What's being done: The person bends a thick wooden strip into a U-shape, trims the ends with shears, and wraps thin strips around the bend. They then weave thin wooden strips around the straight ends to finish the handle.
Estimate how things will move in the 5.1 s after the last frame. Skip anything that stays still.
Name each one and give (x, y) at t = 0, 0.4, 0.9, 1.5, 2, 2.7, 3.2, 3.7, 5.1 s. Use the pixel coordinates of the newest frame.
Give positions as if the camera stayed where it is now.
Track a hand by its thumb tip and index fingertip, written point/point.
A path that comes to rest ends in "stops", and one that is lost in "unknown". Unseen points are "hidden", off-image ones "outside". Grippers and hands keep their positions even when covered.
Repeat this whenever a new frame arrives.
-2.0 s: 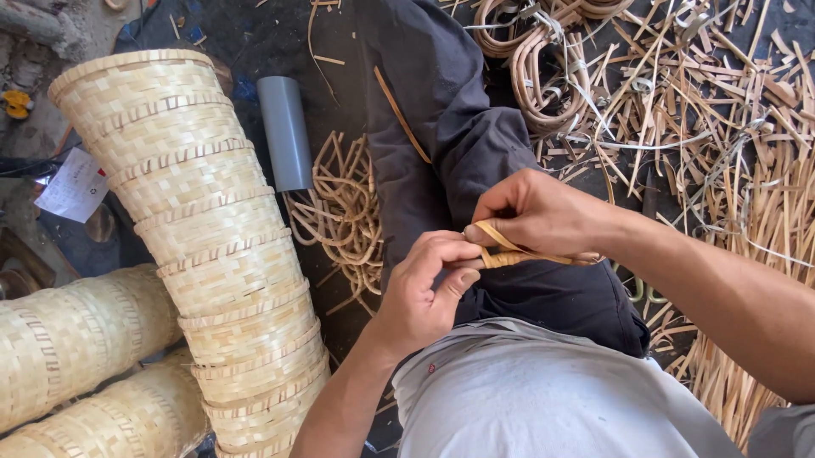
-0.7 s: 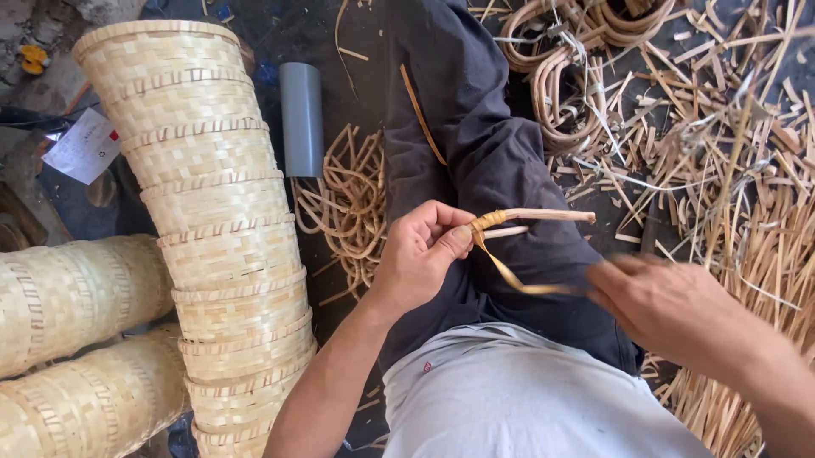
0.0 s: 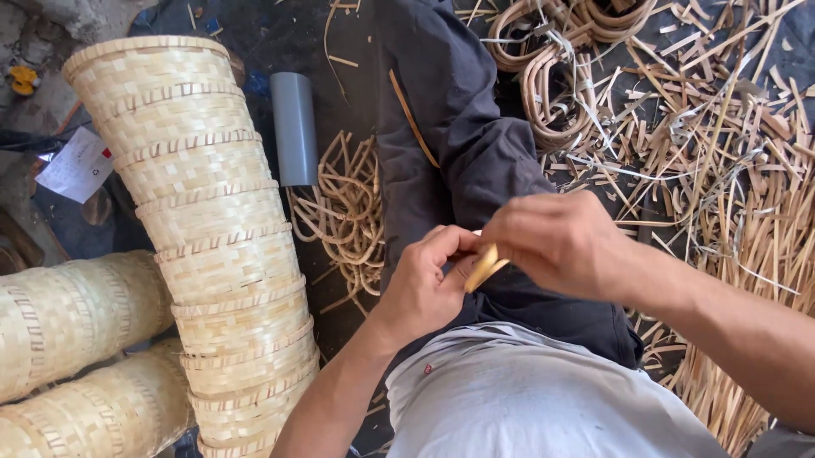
U-shaped wooden handle: (478, 237) (501, 256) (484, 219) (490, 214) (483, 227) (513, 249) (513, 249) (504, 234) (511, 248)
thin yellow wrapping strip: (484, 267) (515, 285) (519, 209) (521, 315) (483, 230) (626, 258) (600, 278) (585, 218) (592, 262)
left hand: (485, 258)/(484, 247) (479, 261)/(473, 246) (463, 226)/(465, 216) (467, 227)/(472, 219) (472, 231)/(477, 224) (485, 258)/(487, 240) (490, 256)/(488, 245) (478, 242)/(483, 228) (489, 257)/(486, 235)
right hand: (496, 251)/(485, 238) (473, 230)/(478, 244) (553, 251)/(571, 192) (582, 310)/(569, 280) (508, 277)/(480, 259) (481, 229)/(487, 241) (488, 225)/(492, 224) (548, 208)/(540, 193) (486, 223)/(497, 236)

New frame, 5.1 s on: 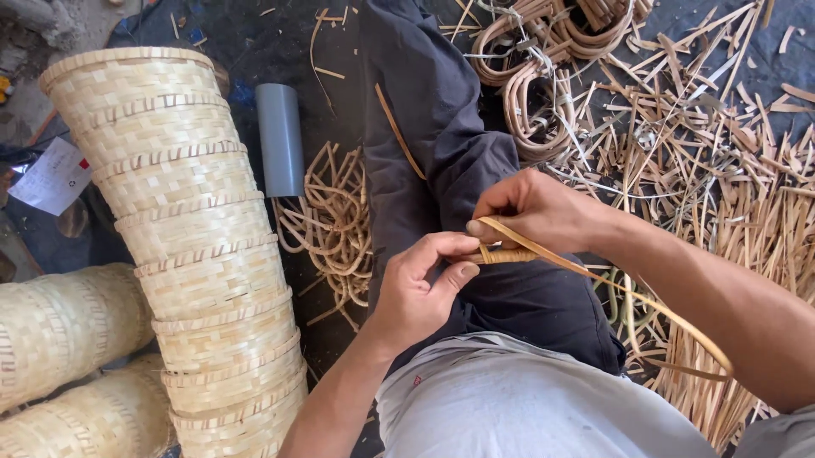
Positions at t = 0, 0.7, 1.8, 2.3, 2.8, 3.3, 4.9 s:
U-shaped wooden handle: (497, 256) (483, 223) (508, 258) (499, 247) (488, 224) (483, 247) (507, 216)
thin yellow wrapping strip: (573, 267) (536, 251) (529, 177) (496, 152) (528, 289) (607, 274) (500, 252)
left hand: (475, 265)/(472, 244) (461, 236)/(466, 226) (487, 265)/(479, 247) (475, 258)/(478, 245) (465, 238)/(469, 230) (488, 258)/(484, 245) (486, 227)/(491, 220)
right hand: (472, 233)/(482, 245) (610, 242)/(587, 218) (483, 235)/(489, 230) (500, 211)/(507, 214) (764, 187)/(776, 170) (493, 256)/(487, 239) (530, 268)/(510, 247)

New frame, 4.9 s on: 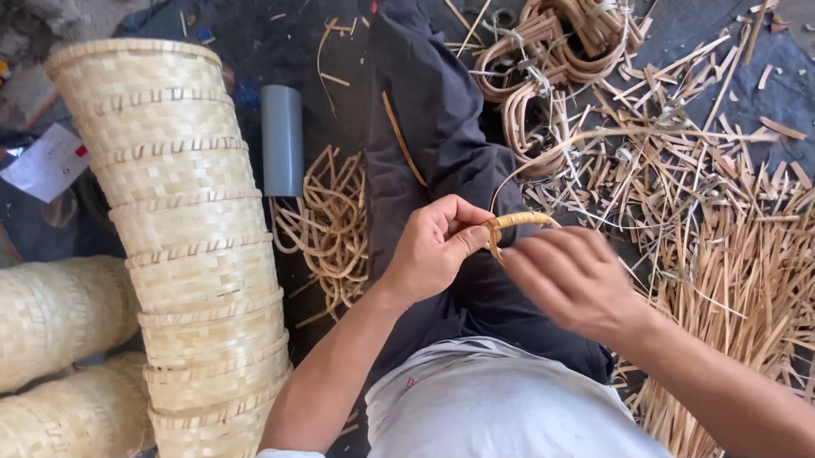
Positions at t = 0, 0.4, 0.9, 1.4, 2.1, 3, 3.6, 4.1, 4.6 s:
U-shaped wooden handle: (507, 220) (492, 241) (518, 260) (487, 225) (513, 241) (500, 218) (518, 253) (491, 239) (488, 221)
thin yellow wrapping strip: (499, 254) (448, 276) (425, 210) (458, 281) (505, 215) (532, 343) (398, 189) (485, 321) (496, 268)
left hand: (487, 230)/(491, 223) (501, 257)/(502, 243) (495, 266)/(491, 247) (466, 228)/(471, 218) (493, 243)/(498, 234) (480, 239)/(481, 230) (496, 259)/(487, 247) (473, 244)/(472, 232) (468, 239)/(465, 233)
right hand: (528, 270)/(511, 249) (505, 255)/(501, 238) (488, 230)/(503, 251) (504, 277)/(517, 225) (713, 159)/(735, 158) (518, 284)/(486, 256) (491, 230)/(504, 236) (515, 220)/(517, 206) (498, 292)/(497, 273)

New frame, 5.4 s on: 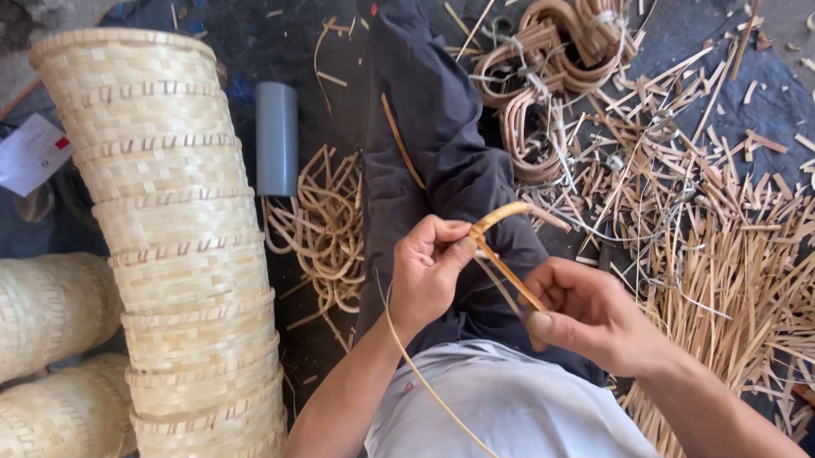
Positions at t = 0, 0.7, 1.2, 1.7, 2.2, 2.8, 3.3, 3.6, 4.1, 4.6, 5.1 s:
U-shaped wooden handle: (492, 218) (458, 196) (537, 248) (502, 285) (487, 304) (444, 269) (453, 291) (437, 280) (429, 284) (418, 283) (421, 299)
thin yellow wrapping strip: (512, 276) (526, 283) (539, 295) (520, 346) (497, 328) (460, 295) (445, 261) (440, 307) (451, 294) (425, 311) (425, 269)
left hand: (470, 240)/(467, 238) (439, 219)/(437, 217) (516, 279)/(513, 267) (511, 355)/(510, 345) (487, 322)/(482, 303) (422, 270)/(431, 268) (443, 300)/(448, 295) (422, 292)/(427, 287) (414, 291)/(420, 279) (399, 289)/(404, 283) (408, 309)/(410, 300)
right hand: (533, 320)/(526, 308) (620, 366)/(631, 364) (544, 319)/(540, 276) (530, 381)/(523, 358) (510, 360)/(501, 337) (487, 325)/(483, 320) (452, 243)/(451, 235) (490, 368)/(460, 331) (475, 299)/(474, 314) (471, 376)/(445, 343) (434, 237)/(436, 246)

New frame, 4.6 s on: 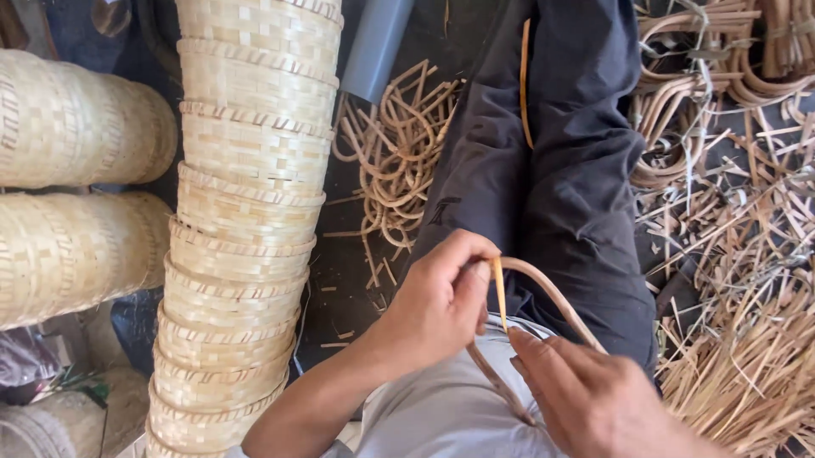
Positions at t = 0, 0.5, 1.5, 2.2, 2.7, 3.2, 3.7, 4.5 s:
U-shaped wooden handle: (507, 263) (503, 281) (488, 274) (487, 280) (476, 272) (479, 270) (478, 276) (431, 377)
thin yellow wrapping strip: (500, 295) (508, 246) (482, 295) (483, 254) (485, 292) (472, 297) (488, 263) (476, 305)
left hand: (482, 263)/(489, 258) (485, 288)/(489, 277) (465, 282)/(468, 273) (473, 285)/(472, 272) (457, 276)/(469, 263) (457, 270)/(468, 258) (469, 279)/(468, 270) (452, 298)/(462, 295)
right hand: (525, 377)/(509, 335) (524, 213)/(518, 222) (526, 361)/(504, 331) (510, 255)/(506, 240) (500, 315)/(500, 328) (500, 375)/(487, 339) (522, 276)/(511, 263) (537, 356)/(498, 311)

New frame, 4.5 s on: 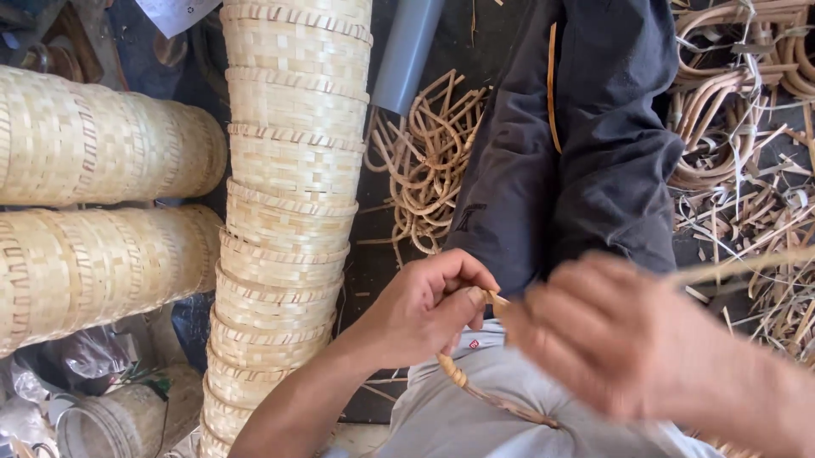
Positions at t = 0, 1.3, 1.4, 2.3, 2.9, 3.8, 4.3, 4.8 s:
U-shaped wooden handle: (453, 371) (545, 251) (546, 252) (534, 275) (522, 265) (536, 299) (546, 284) (564, 280)
thin yellow wrapping strip: (502, 303) (535, 282) (536, 283) (526, 296) (519, 292) (533, 319) (541, 298) (554, 296)
left hand: (478, 294)/(488, 293) (527, 247)/(537, 243) (530, 247)/(539, 243) (517, 267)/(537, 266) (500, 260)/(520, 255) (518, 294)/(530, 289) (526, 282)/(532, 271) (539, 280)/(549, 269)
right hand: (563, 357)/(524, 309) (546, 310)/(531, 312) (548, 318)/(535, 318) (547, 335)/(536, 317) (541, 314)/(531, 332) (536, 345)/(524, 338) (563, 353)/(556, 319) (554, 316)/(538, 305)

